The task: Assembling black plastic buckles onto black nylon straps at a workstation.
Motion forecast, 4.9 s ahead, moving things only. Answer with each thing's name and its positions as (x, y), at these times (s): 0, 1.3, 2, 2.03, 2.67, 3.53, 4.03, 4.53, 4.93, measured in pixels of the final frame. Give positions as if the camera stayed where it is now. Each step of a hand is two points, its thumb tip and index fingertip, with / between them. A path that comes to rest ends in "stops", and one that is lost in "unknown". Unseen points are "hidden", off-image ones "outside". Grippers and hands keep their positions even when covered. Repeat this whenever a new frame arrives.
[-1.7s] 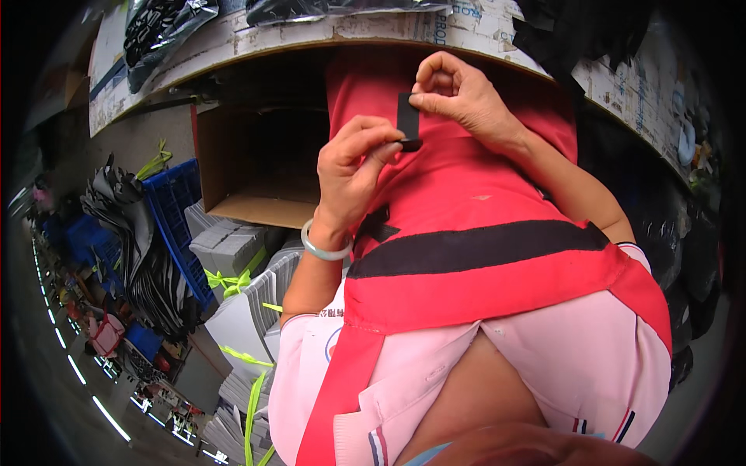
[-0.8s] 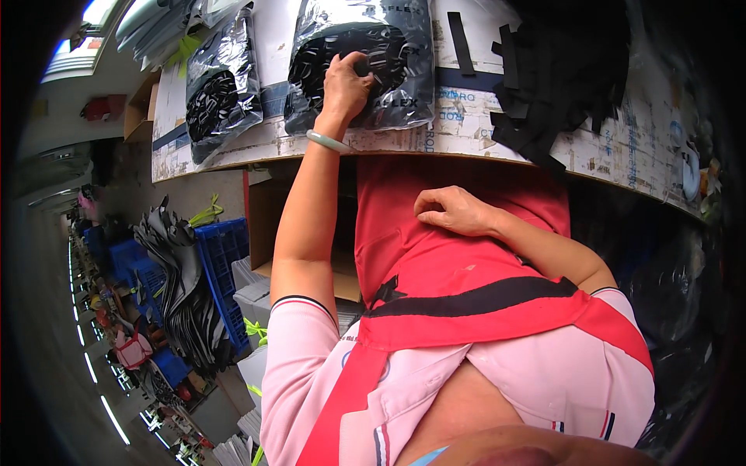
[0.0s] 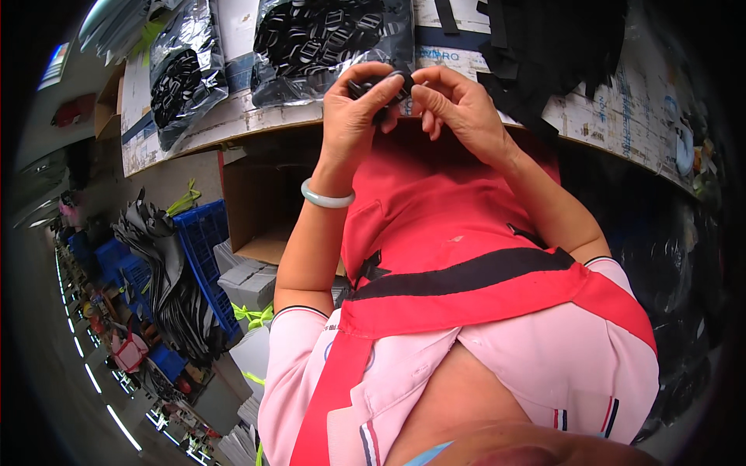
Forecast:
handful of black plastic buckles: (375, 89) (416, 148) (409, 152) (409, 153) (410, 156) (410, 158) (401, 160) (397, 153) (398, 170)
black nylon strap: hidden (469, 74) (446, 86) (445, 86) (432, 106) (443, 82) (451, 123) (457, 167) (439, 168)
left hand: (392, 82)/(389, 70) (415, 133)/(419, 146) (411, 135)/(416, 144) (410, 135)/(415, 144) (412, 139)/(418, 146) (414, 141)/(417, 148) (412, 138)/(417, 142) (417, 140)/(413, 132) (402, 140)/(411, 135)
right hand: (417, 90)/(410, 89) (474, 88)/(473, 68) (457, 87)/(449, 73) (457, 89)/(449, 74) (443, 104)/(446, 82) (454, 92)/(453, 77) (452, 73)/(450, 57) (430, 131)/(428, 142) (428, 140)/(421, 136)

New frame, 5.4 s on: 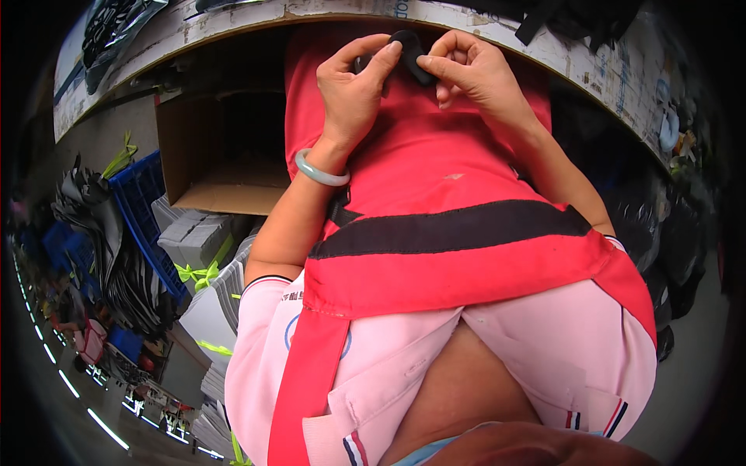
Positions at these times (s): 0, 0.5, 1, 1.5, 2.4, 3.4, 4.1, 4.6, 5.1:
handful of black plastic buckles: (364, 65) (356, 104) (354, 118) (228, 183) (348, 98) (361, 88) (365, 88) (352, 111) (362, 127)
black nylon strap: (415, 61) (408, 96) (402, 83) hidden hidden hidden hidden hidden hidden
black plastic buckle: (402, 42) (410, 83) (411, 101) hidden hidden hidden hidden hidden hidden
black nylon strap: hidden hidden hidden hidden hidden (428, 92) (400, 60) (402, 100) (407, 90)
black plastic buckle: hidden hidden hidden hidden (370, 66) (385, 46) (383, 43) (401, 82) (413, 112)
left hand: (397, 49)/(395, 43) (400, 92)/(407, 77) (398, 110)/(403, 93) (231, 156)/(231, 141) (367, 74)/(373, 74) (380, 66)/(379, 51) (379, 57)/(378, 49) (385, 91)/(393, 75) (390, 119)/(405, 105)
right hand: (425, 60)/(430, 63) (423, 69)/(417, 78) (413, 62)/(415, 59) (356, 113)/(356, 109) (421, 26)/(421, 7) (404, 44)/(392, 49) (412, 57)/(408, 44) (412, 69)/(407, 81) (418, 58)/(410, 64)

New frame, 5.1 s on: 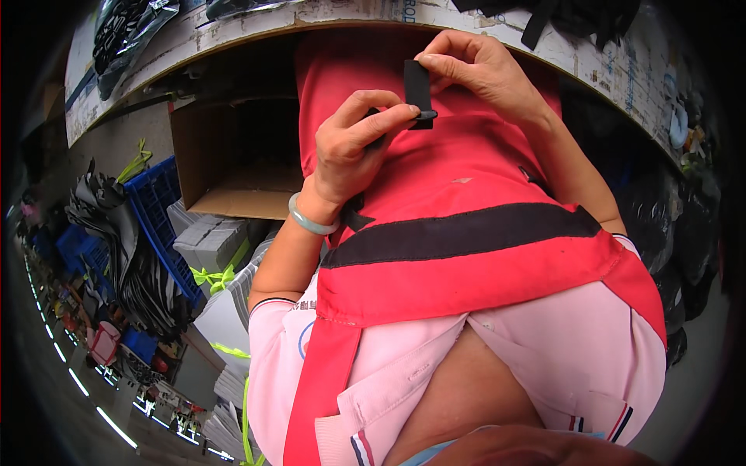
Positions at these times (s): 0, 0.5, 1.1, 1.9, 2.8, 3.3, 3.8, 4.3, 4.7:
handful of black plastic buckles: (374, 130) (246, 167) (367, 127) (392, 107) (387, 105) (391, 102) (384, 105) (385, 115) (360, 118)
black nylon strap: (417, 93) (271, 132) hidden hidden hidden hidden hidden hidden hidden
black plastic buckle: (424, 115) (277, 139) hidden hidden hidden hidden hidden hidden hidden
black nylon strap: hidden hidden hidden (511, 45) (420, 75) (429, 78) (414, 74) (412, 91) (415, 90)
black plastic buckle: hidden hidden (395, 95) (417, 65) (416, 65) (412, 54) (411, 60) (415, 75) (421, 96)
left hand: (401, 123)/(416, 108) (279, 149)/(268, 127) (387, 100)/(391, 89) (415, 73)/(419, 74) (402, 71)/(405, 60) (405, 63)/(406, 56) (395, 75)/(397, 60) (398, 88)/(407, 76) (400, 104)/(412, 94)
right hand: (427, 62)/(419, 67) (378, 98)/(373, 93) (401, 84)/(399, 93) (501, 58)/(498, 46) (433, 55)/(421, 53) (436, 71)/(443, 76) (430, 68)/(428, 58) (428, 65)/(418, 71) (422, 70)/(425, 63)

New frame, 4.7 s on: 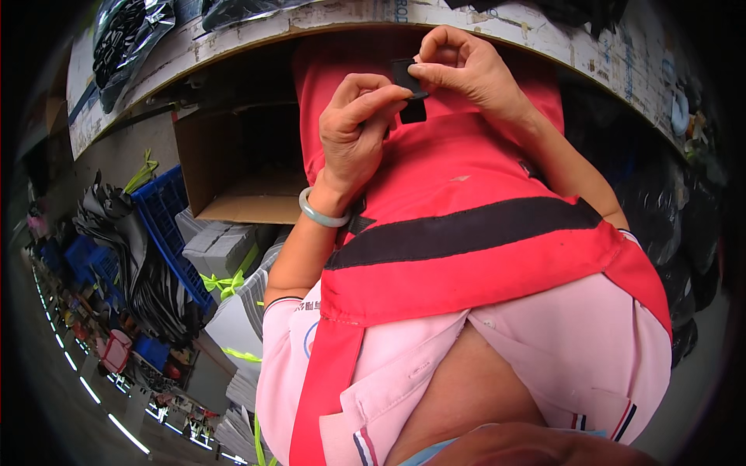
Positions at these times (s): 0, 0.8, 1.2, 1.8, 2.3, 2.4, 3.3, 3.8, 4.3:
handful of black plastic buckles: (358, 122) (323, 129) (371, 126) (362, 140) (365, 140) (372, 140) (377, 114) (367, 137) hidden
black nylon strap: hidden hidden (430, 118) (437, 118) (439, 117) (437, 113) (404, 89) (395, 110) (392, 106)
black plastic buckle: hidden hidden (377, 91) (372, 94) (375, 92) (380, 90) (387, 68) (391, 96) (397, 116)
left hand: (396, 105)/(407, 95) (312, 107)/(321, 88) (369, 87)/(383, 99) (366, 90)/(375, 108) (368, 88)/(375, 103) (377, 89)/(384, 107) (378, 75)/(382, 65) (385, 107)/(387, 93) (387, 125)/(393, 113)
right hand: (416, 71)/(419, 64) (450, 31)/(440, 19) (399, 95)/(384, 84) (395, 93)/(398, 102) (397, 92)/(399, 100) (393, 89)/(392, 91) (403, 81)/(415, 89) (400, 84)/(399, 92) (399, 79)/(403, 72)

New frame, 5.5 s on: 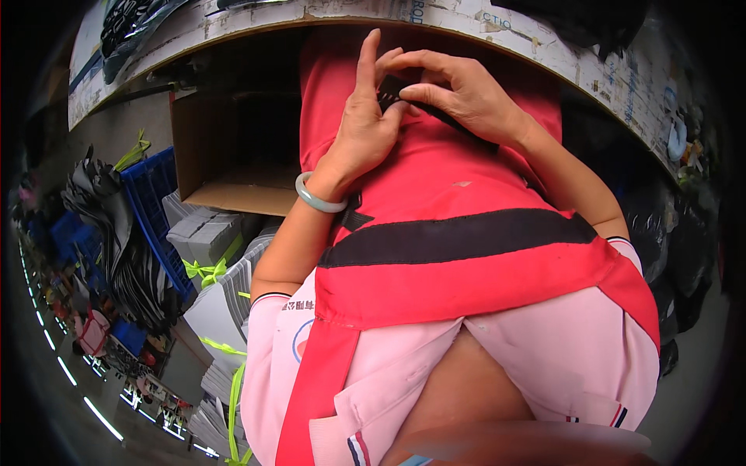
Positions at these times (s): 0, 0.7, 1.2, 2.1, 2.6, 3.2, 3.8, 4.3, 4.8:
handful of black plastic buckles: (389, 96) (372, 97) (372, 112) hidden hidden hidden hidden hidden hidden
black nylon strap: (449, 119) (455, 111) (439, 111) (401, 99) (405, 86) hidden hidden hidden hidden
black plastic buckle: hidden (396, 68) (395, 74) (401, 85) (409, 110) hidden hidden hidden hidden
black nylon strap: hidden hidden hidden hidden hidden hidden hidden (524, 54) (450, 92)
black plastic buckle: hidden hidden hidden hidden hidden (259, 150) (307, 114) (369, 97) (389, 88)
pile of black nylon straps: (589, 20) (589, 20) (589, 20) (589, 20) (589, 20) outside (541, 7) (536, 30) (536, 30)
left hand: (401, 98)/(376, 37) (397, 87)/(400, 80) (383, 73)/(398, 74) (392, 98)/(396, 86) (393, 114)/(399, 105) (248, 124)/(252, 114) (311, 119)/(306, 86) (372, 86)/(380, 75) (388, 90)/(398, 83)
right hand: (410, 89)/(402, 74) (417, 65)/(414, 77) (410, 72)/(405, 71) (416, 75)/(410, 84) (410, 70)/(420, 63) outside (512, 44)/(521, 25) (513, 66)/(525, 78) (451, 95)/(446, 87)

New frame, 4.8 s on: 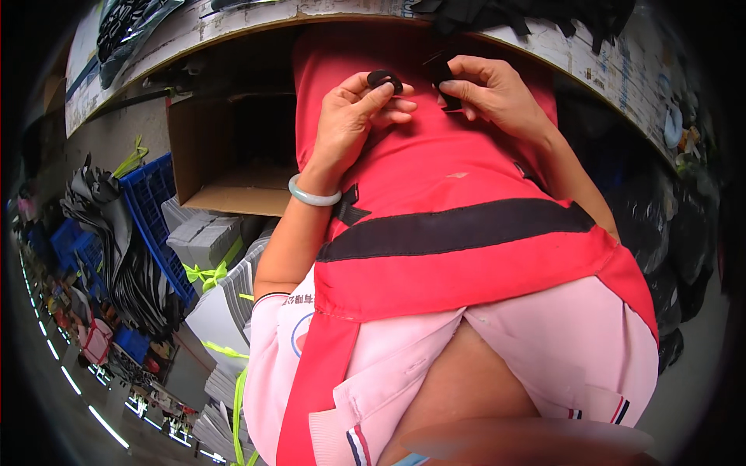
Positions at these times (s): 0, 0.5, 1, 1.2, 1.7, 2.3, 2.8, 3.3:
black nylon strap: (445, 84) (406, 64) (420, 89) (419, 87) (415, 92) (398, 59) (395, 77) (401, 89)
black plastic buckle: (385, 82) (399, 81) (388, 58) (386, 54) (390, 61) (383, 52) (391, 65) (402, 91)
left hand: (383, 83)/(394, 77) (393, 90)/(397, 72) (392, 74)/(401, 70) (389, 73)/(391, 62) (388, 81)/(390, 71) (373, 64)/(380, 57) (380, 79)/(381, 63) (391, 99)/(396, 84)
right hand: (447, 86)/(442, 79) (412, 77)/(405, 71) (413, 63)/(408, 77) (413, 57)/(403, 69) (407, 55)/(402, 65) (409, 66)/(411, 64) (403, 56)/(402, 63) (405, 61)/(405, 55)

